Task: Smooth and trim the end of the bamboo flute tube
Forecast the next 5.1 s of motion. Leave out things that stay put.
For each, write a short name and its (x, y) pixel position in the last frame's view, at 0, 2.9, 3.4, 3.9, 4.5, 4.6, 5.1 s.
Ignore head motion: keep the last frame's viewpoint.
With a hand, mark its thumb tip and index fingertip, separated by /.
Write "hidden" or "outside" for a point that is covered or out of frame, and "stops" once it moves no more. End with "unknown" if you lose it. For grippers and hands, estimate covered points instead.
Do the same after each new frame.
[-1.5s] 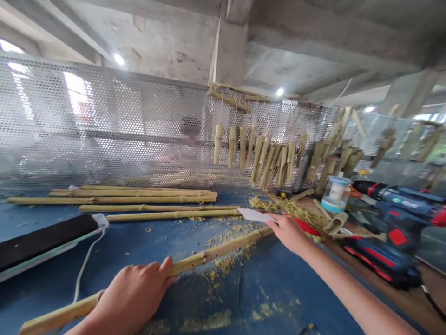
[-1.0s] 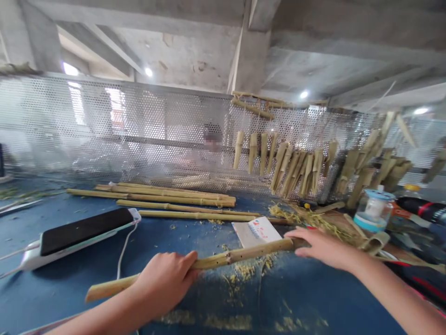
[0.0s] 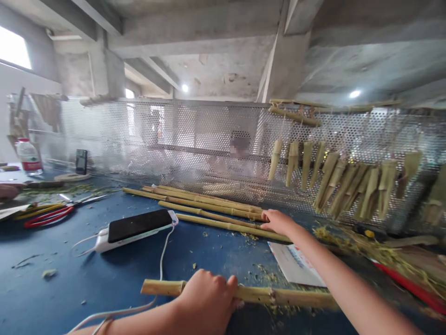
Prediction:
bamboo flute tube with drilled holes: (242, 294) (247, 288) (243, 276) (247, 270) (193, 285) (194, 287) (190, 286)
red utility knife: (404, 283) outside (438, 278) outside (414, 286) (410, 291) (359, 312)
left hand: (239, 300)/(230, 295) (239, 291)/(233, 283) (241, 283)/(230, 282) (244, 274)/(236, 262) (278, 286)/(258, 286) (271, 285)/(253, 286) (256, 284)/(246, 279)
right hand: (262, 225)/(261, 220) (443, 279)/outside (395, 273)/(388, 266) (384, 278)/(388, 276) (368, 281)/(367, 280) (372, 279)/(374, 290) (339, 308)/(337, 309)

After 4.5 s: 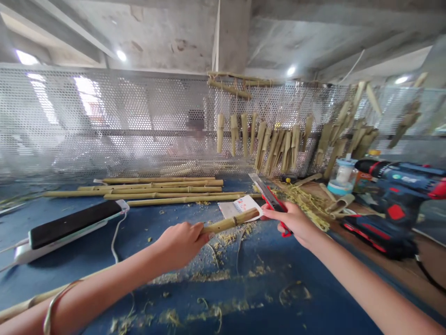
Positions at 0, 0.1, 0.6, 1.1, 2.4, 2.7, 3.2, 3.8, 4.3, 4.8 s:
red utility knife: (274, 204) (271, 207) (257, 232) (250, 242) (252, 239) (251, 241) (256, 235) (256, 235) (259, 233) (255, 240)
left hand: (210, 235)/(200, 241) (207, 237)/(197, 243) (199, 240)/(194, 240) stops
right hand: (263, 211)/(266, 211) (264, 209)/(267, 216) (249, 234)/(251, 236) (242, 239)/(248, 250) (245, 238)/(253, 253) (246, 236)/(254, 250) (249, 235)/(257, 249) (251, 233)/(259, 246) (252, 231)/(261, 244) (248, 237)/(258, 250)

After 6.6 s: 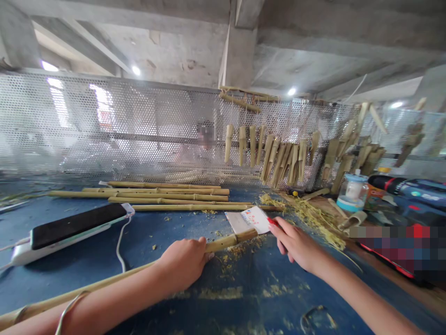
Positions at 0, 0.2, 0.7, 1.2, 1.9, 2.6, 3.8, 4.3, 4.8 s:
red utility knife: (276, 227) (279, 248) (271, 261) (271, 265) (270, 263) (272, 258) (275, 245) (268, 241) (265, 240)
left hand: (209, 253)/(200, 253) (210, 253)/(201, 254) (209, 250)/(200, 252) (210, 252)/(201, 253) (211, 252)/(201, 253) (211, 251)/(202, 253) (210, 254)/(203, 252) (212, 257)/(212, 251) (212, 257)/(212, 251)
right hand: (271, 225)/(268, 233) (265, 226)/(257, 232) (259, 244)/(250, 231) (257, 247)/(249, 233) (256, 247)/(249, 234) (255, 246)/(248, 233) (257, 231)/(256, 232) (254, 241)/(257, 238) (255, 241)/(257, 239)

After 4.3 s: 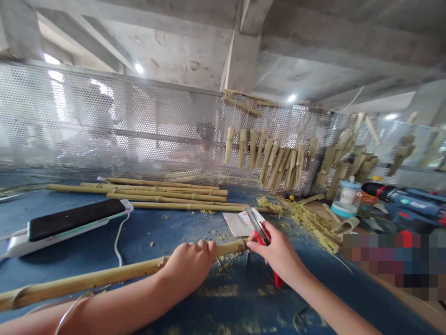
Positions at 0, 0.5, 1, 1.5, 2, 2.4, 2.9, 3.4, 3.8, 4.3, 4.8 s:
bamboo flute tube with drilled holes: (146, 268) (145, 267) (147, 270) (149, 263) (153, 262) (151, 258) stops
red utility knife: (265, 240) (262, 240) (270, 243) (268, 250) (267, 260) (266, 253) (255, 253) (267, 247) (266, 245) (256, 257) (255, 257)
left hand: (209, 255)/(209, 249) (209, 254)/(209, 249) (209, 254)/(207, 249) (209, 249)/(203, 251) stops
right hand: (251, 241)/(254, 237) (252, 240)/(254, 238) (253, 241)/(259, 243) (260, 249)/(252, 232) (257, 254)/(250, 237) (255, 248)/(247, 233) (250, 246)/(244, 232) (252, 247)/(246, 233) (252, 248)/(245, 234) (252, 247)/(246, 234) (250, 250)/(242, 236)

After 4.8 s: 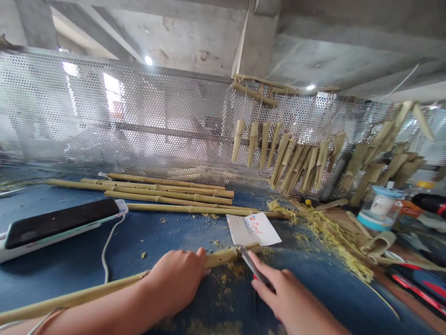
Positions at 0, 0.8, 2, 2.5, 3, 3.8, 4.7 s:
bamboo flute tube with drilled holes: (139, 276) (138, 285) (135, 292) (133, 294) (135, 292) (134, 283) (135, 283)
red utility knife: (265, 280) (283, 255) (281, 257) (285, 257) (288, 257) (283, 274) (284, 277)
left hand: (207, 265)/(201, 263) (199, 276)/(215, 257) (201, 279)/(213, 263) (204, 280)/(215, 260) (208, 272)/(214, 259) (212, 267)/(204, 265) (214, 267)/(206, 265)
right hand: (259, 272)/(250, 250) (267, 256)/(268, 252) (266, 258)/(268, 258) (272, 258)/(273, 252) (268, 257)/(274, 253) (270, 266)/(261, 243) (267, 274)/(258, 251)

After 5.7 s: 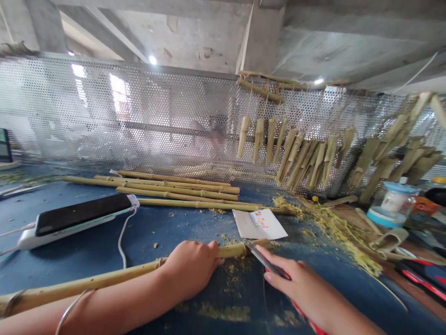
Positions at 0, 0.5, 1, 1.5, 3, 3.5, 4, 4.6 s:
bamboo flute tube with drilled holes: (148, 269) (150, 269) (150, 268) (150, 268) (147, 263) (145, 264) (149, 266) (150, 260)
red utility knife: (280, 274) (286, 270) (293, 268) (291, 270) (288, 265) (282, 279) (290, 263) (286, 268)
right hand: (272, 267)/(261, 244) (273, 267)/(264, 245) (274, 269)/(265, 245) (274, 269)/(264, 244) (272, 264)/(262, 241) (269, 268)/(261, 242) (276, 255)/(270, 231) (271, 264)/(262, 242)

